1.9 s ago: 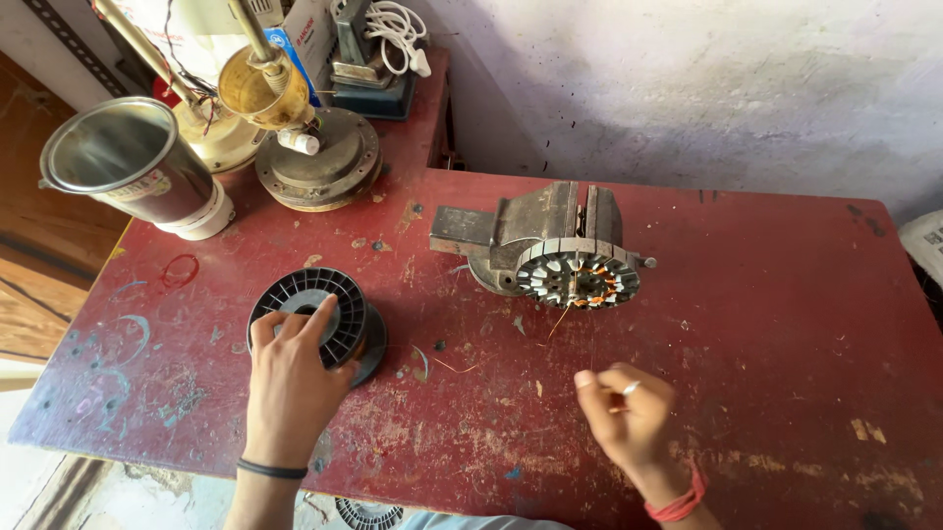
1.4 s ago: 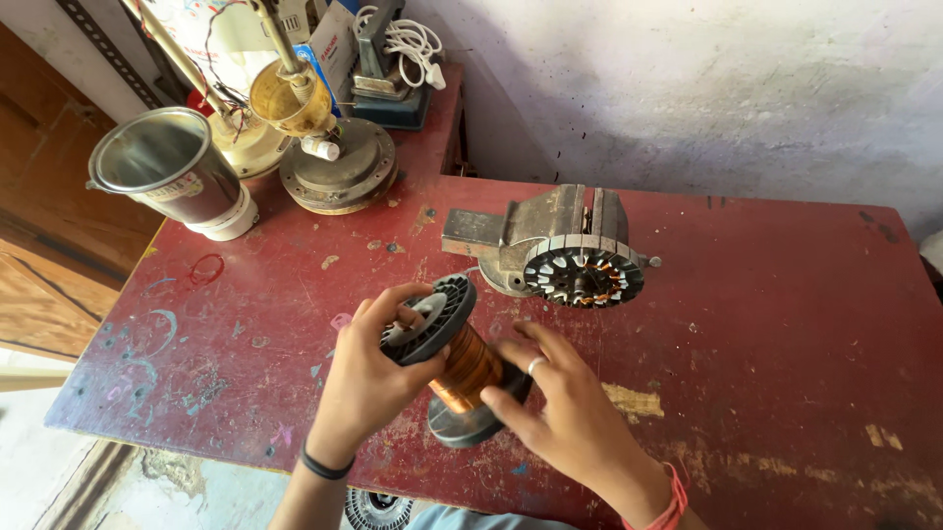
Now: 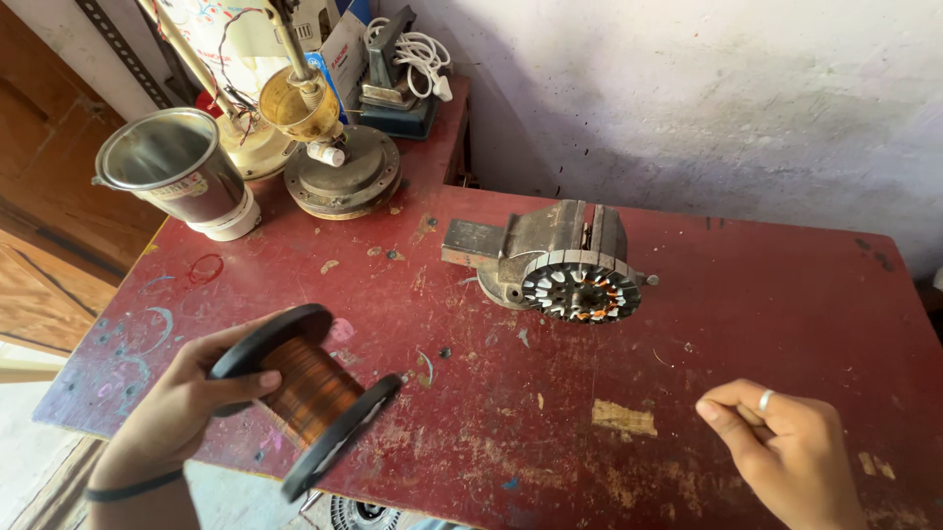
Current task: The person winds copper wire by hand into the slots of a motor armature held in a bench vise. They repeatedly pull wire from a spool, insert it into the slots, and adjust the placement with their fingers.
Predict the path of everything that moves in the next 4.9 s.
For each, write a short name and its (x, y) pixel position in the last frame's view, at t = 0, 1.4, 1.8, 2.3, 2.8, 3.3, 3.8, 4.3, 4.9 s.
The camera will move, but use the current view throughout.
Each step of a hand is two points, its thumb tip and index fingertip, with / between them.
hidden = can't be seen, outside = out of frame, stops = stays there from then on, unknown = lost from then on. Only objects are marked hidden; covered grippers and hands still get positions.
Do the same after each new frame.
black spool of copper wire: (306, 395) (339, 404) stops
thin copper wire strand: (663, 403) (646, 332) (580, 304) (568, 378) (584, 341) (593, 305) (599, 280) (593, 280) (591, 298)
left hand: (276, 382)/(291, 331) (453, 329)/(419, 243) (581, 279)/(605, 236) (582, 293)/(541, 304) (573, 341)/(554, 355) (575, 289)/(576, 309) (593, 267)/(587, 262) (593, 265)/(571, 260) (591, 275)/(576, 249)
right hand: (704, 402)/(705, 407) (663, 340)/(669, 329) (584, 303)/(584, 297) (556, 449)/(556, 442) (591, 374)/(586, 353) (592, 307)/(589, 292) (610, 290)/(618, 275) (597, 289)/(611, 259) (594, 300)/(613, 251)

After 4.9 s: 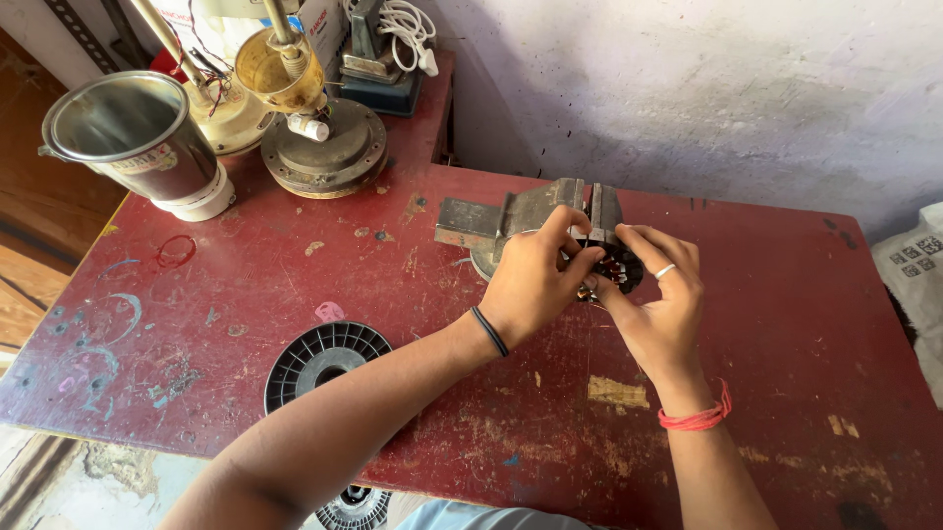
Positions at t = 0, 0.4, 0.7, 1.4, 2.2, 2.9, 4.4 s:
left hand: (596, 253)/(581, 227) (592, 253)/(572, 238) (593, 248)/(570, 238) (592, 271)/(574, 249) (587, 280)/(572, 264) (580, 287)/(574, 285) (595, 259)/(588, 292)
right hand: (597, 277)/(619, 228) (599, 277)/(617, 228) (606, 256)/(613, 227) (610, 268)/(604, 241) (601, 264)/(605, 239) (603, 264)/(609, 241) (609, 268)/(599, 241)

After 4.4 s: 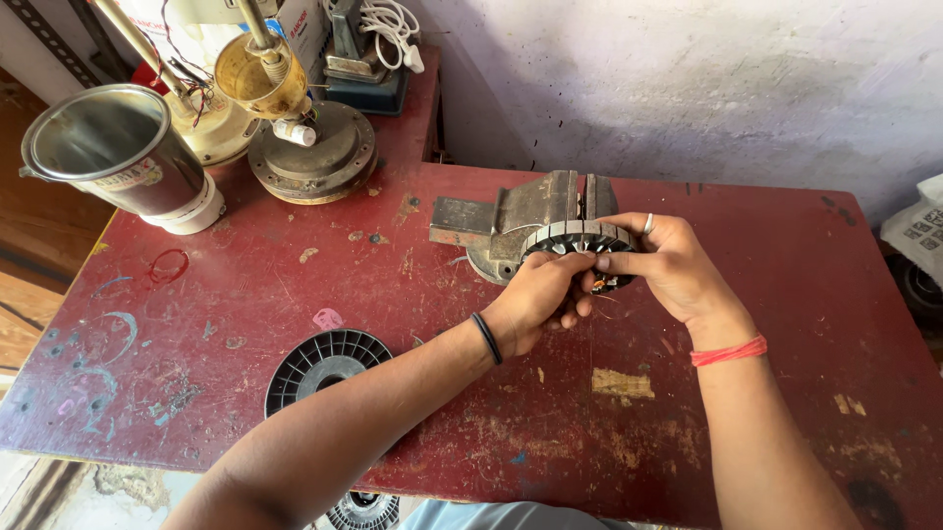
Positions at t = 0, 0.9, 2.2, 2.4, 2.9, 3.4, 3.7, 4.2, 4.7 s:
thin copper wire strand: (594, 272) (604, 310) (613, 332) (606, 309) (585, 329) (588, 318) (603, 298) (600, 267) (597, 267)
left hand: (589, 253)/(583, 287) (603, 289)/(583, 330) (619, 297)/(612, 327) (614, 321)/(602, 346) (606, 401)/(583, 414) (599, 392)/(574, 409) (599, 289)/(586, 323) (595, 243)/(586, 286) (593, 246)/(585, 289)
right hand: (603, 261)/(592, 234) (594, 268)/(592, 241) (603, 254)/(603, 241) (600, 257)/(599, 244) (599, 259)/(607, 236) (578, 287)/(585, 270) (610, 258)/(612, 253) (608, 255)/(636, 243) (607, 255)/(612, 217)

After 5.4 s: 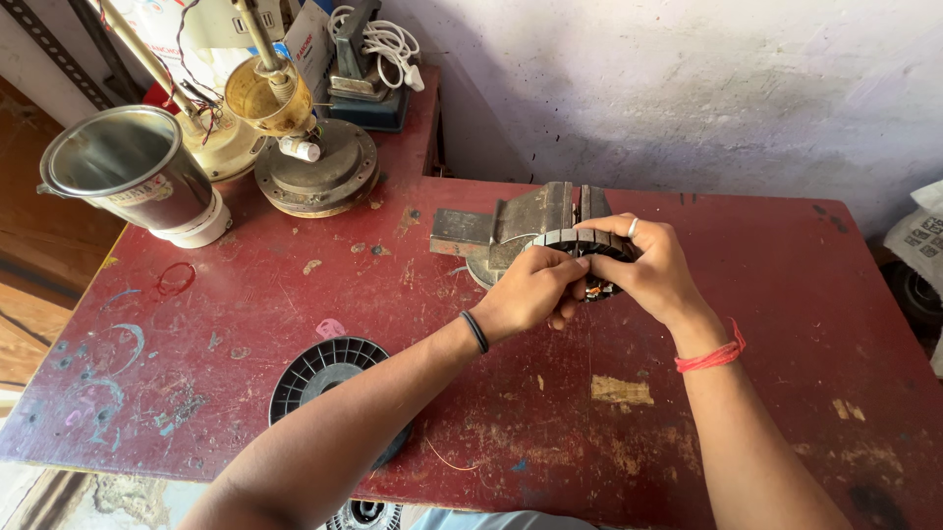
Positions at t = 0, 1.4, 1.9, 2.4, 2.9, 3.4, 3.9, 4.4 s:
thin copper wire strand: (584, 269) (577, 311) (585, 340) (583, 349) (581, 332) (563, 328) (565, 345) (584, 324)
left hand: (583, 258)/(575, 298) (583, 327)/(546, 349) (587, 395)/(547, 400) (587, 420)/(548, 429) (588, 422)/(553, 431) (579, 301)/(564, 321) (573, 329)/(575, 349) (591, 379)/(584, 398)
right hand: (587, 260)/(580, 235) (582, 266)/(582, 245) (585, 265)/(584, 250) (586, 276)/(597, 245) (576, 275)/(578, 265) (550, 355)/(558, 352) (587, 359)/(568, 355) (581, 294)/(583, 282)

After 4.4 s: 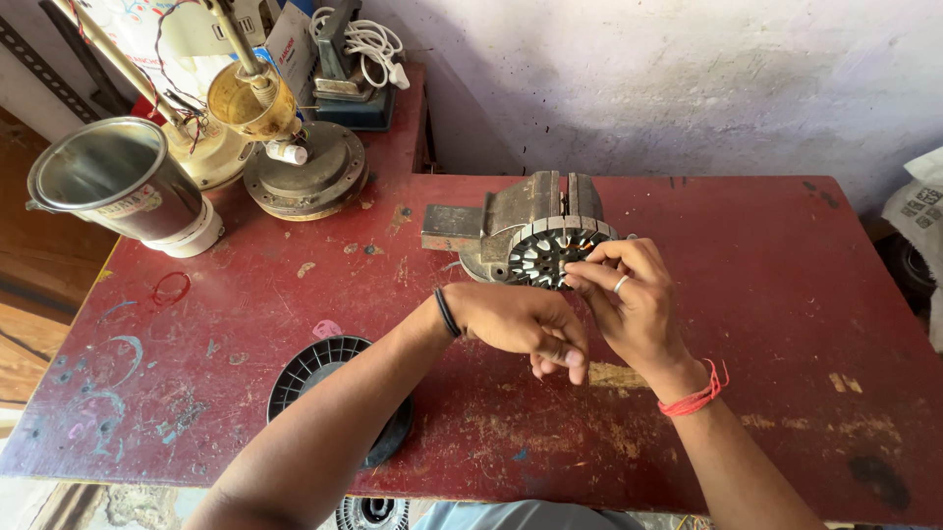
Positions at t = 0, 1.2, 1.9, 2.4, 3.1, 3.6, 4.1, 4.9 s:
thin copper wire strand: (573, 309) (567, 246) (566, 239) (569, 247) (567, 275) (568, 293) (562, 298) (463, 433)
left hand: (582, 363)/(577, 383) (564, 224)/(563, 271) (564, 223)/(566, 266) (568, 240)/(564, 287) (568, 270)/(552, 305) (576, 302)/(548, 331) (570, 326)/(552, 344) (694, 348)/(683, 343)
right hand: (569, 280)/(570, 267) (580, 245)/(581, 211) (582, 236)/(578, 207) (579, 239)/(567, 222) (574, 260)/(574, 232) (573, 254)/(577, 229) (572, 247)/(573, 229) (651, 246)/(659, 251)

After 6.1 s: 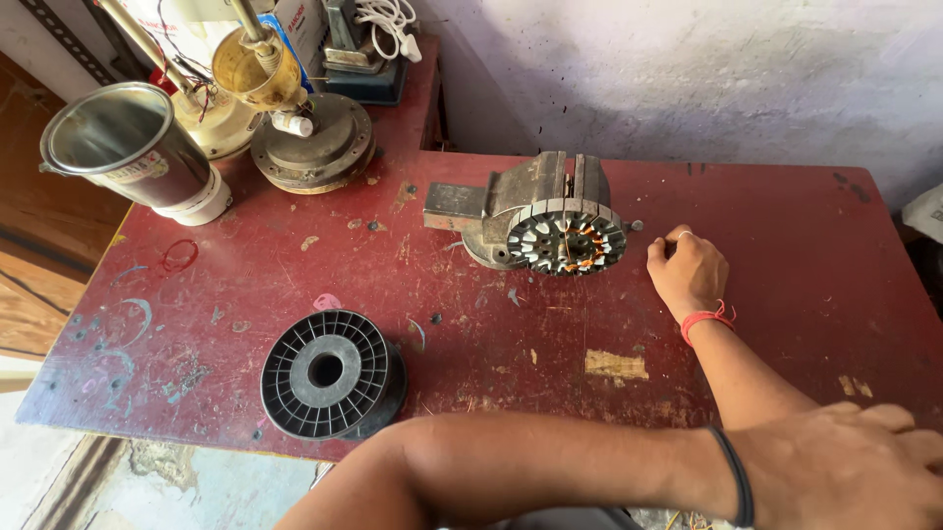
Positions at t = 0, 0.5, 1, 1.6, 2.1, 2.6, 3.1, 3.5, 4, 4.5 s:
thin copper wire strand: hidden hidden (449, 411) (570, 264) (571, 263) (565, 252) (563, 227) (571, 230) (561, 225) (561, 232)
left hand: outside outside (607, 289)/(553, 302) (563, 270)/(556, 283) (583, 312)/(580, 317) (587, 305)/(588, 306) (552, 215)/(544, 213) (563, 222)/(554, 223) (554, 214)/(544, 197) (559, 223)/(544, 203)
right hand: (658, 239)/(667, 248) (661, 237)/(670, 246) (662, 239)/(671, 246) (675, 242)/(677, 241) (585, 258)/(578, 229) (573, 266)/(576, 246) (581, 245)/(588, 236) (582, 238)/(592, 226) (582, 234)/(583, 205) (578, 233)/(587, 185)

